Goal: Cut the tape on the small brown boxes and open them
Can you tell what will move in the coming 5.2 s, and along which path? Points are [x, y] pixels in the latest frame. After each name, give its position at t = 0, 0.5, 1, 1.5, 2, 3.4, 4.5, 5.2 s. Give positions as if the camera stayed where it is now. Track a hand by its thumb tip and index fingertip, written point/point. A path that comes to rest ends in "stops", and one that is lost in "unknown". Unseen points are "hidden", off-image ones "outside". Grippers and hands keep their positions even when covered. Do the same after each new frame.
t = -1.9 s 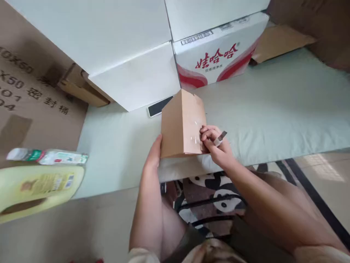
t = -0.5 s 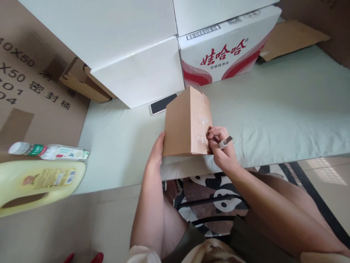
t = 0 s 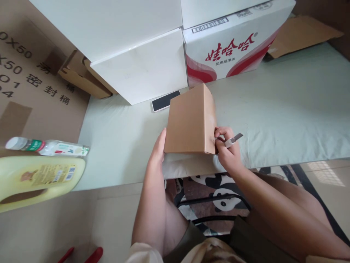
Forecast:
small brown cardboard box: [191, 122] [193, 117] [181, 123] [179, 120] [182, 120] [181, 119] [179, 118] [175, 121]
white utility knife: [227, 143] [232, 147] [226, 146] [202, 147] [201, 150] [207, 153] [227, 146] [233, 117]
left hand: [166, 127]/[174, 130] [177, 135]/[181, 137] [164, 142]/[172, 130] [164, 144]/[170, 130] [187, 149]/[179, 132] [185, 147]/[179, 130] [185, 147]/[179, 130] [182, 148]/[176, 132]
right hand: [215, 140]/[214, 139] [218, 141]/[212, 127] [213, 138]/[202, 131] [200, 154]/[205, 159] [198, 150]/[202, 160] [205, 152]/[210, 162] [222, 147]/[228, 153] [217, 117]/[223, 114]

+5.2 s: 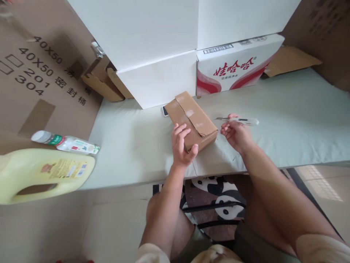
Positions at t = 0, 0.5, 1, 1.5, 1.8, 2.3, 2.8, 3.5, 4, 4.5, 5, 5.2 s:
small brown cardboard box: [191, 121] [188, 119] [188, 114] [196, 119] [197, 119] [191, 120] [197, 118] stops
white utility knife: [240, 121] [213, 121] [210, 127] [233, 136] [266, 138] [241, 125] [233, 128] [227, 130] [226, 131] [226, 131] [225, 132] [224, 133]
left hand: [197, 145]/[191, 131] [200, 146]/[193, 131] [204, 143]/[197, 130] [203, 146]/[196, 131] [202, 146]/[195, 130] [190, 146]/[186, 132] [187, 139]/[189, 138] [185, 139]/[186, 138] stops
right hand: [226, 120]/[230, 119] [198, 116]/[198, 113] [199, 122]/[196, 122] [217, 125]/[210, 135] [275, 124]/[243, 136] [237, 119]/[233, 118] [227, 123]/[223, 117] [217, 129]/[214, 124] [217, 131]/[214, 124] [216, 131]/[213, 125] stops

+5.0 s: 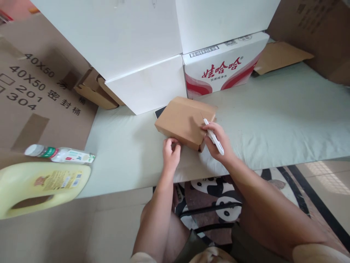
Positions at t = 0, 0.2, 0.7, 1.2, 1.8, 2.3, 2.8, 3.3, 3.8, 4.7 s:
right hand: [205, 136]/[201, 130] [204, 136]/[201, 132] [205, 138]/[200, 134] [204, 138]/[200, 135] [204, 139]/[199, 136] stops

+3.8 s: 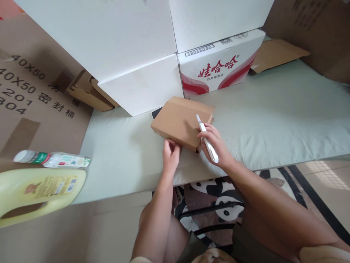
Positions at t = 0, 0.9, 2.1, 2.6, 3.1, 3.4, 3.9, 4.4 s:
left hand: [177, 144]/[174, 146] [178, 145]/[174, 145] [178, 144]/[174, 145] [179, 144]/[174, 146] [178, 144]/[174, 146] [176, 143]/[171, 146] [156, 135]/[147, 128] [152, 138]/[150, 141]
right hand: [201, 141]/[196, 138] [200, 142]/[195, 140] [200, 145]/[195, 142] [200, 145]/[196, 139] [199, 145]/[195, 139] [199, 146]/[193, 141] [202, 148]/[194, 147] [206, 146]/[201, 142]

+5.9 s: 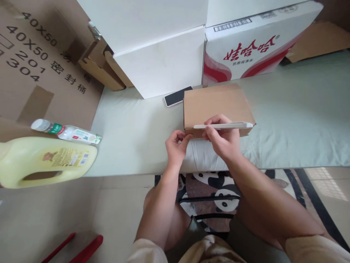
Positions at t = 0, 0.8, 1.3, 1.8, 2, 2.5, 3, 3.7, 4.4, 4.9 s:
small brown cardboard box: [217, 110] [214, 109] [208, 110] [206, 110] [205, 110] [201, 112] [195, 111] [184, 118] [184, 120] [196, 125]
white utility knife: [221, 126] [233, 123] [220, 154] [208, 152] [204, 151] [204, 153] [228, 152] [235, 120] [234, 121] [235, 124]
left hand: [191, 134]/[185, 137] [190, 132]/[184, 136] [184, 125]/[175, 129] [179, 123]/[172, 128] [178, 123]/[172, 128] [170, 124]/[165, 129] [168, 124]/[164, 127] [151, 121]/[152, 130] [149, 122]/[151, 129] [162, 122]/[162, 129]
right hand: [203, 125]/[205, 129] [216, 124]/[218, 127] [208, 151]/[201, 148] [202, 151]/[193, 149] [198, 149]/[189, 147] [198, 152]/[189, 151] [215, 148]/[210, 146] [237, 129]/[235, 120] [235, 129]/[234, 121] [235, 129]/[233, 122]

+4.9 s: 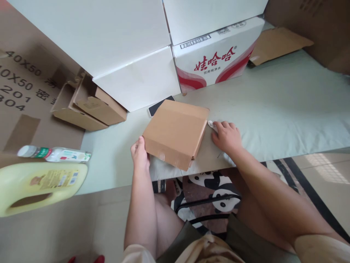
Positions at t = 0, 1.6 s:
small brown cardboard box: [176, 133] [179, 145]
left hand: [141, 136]/[146, 141] [142, 139]/[141, 146]
right hand: [214, 132]/[213, 126] [213, 134]/[207, 130]

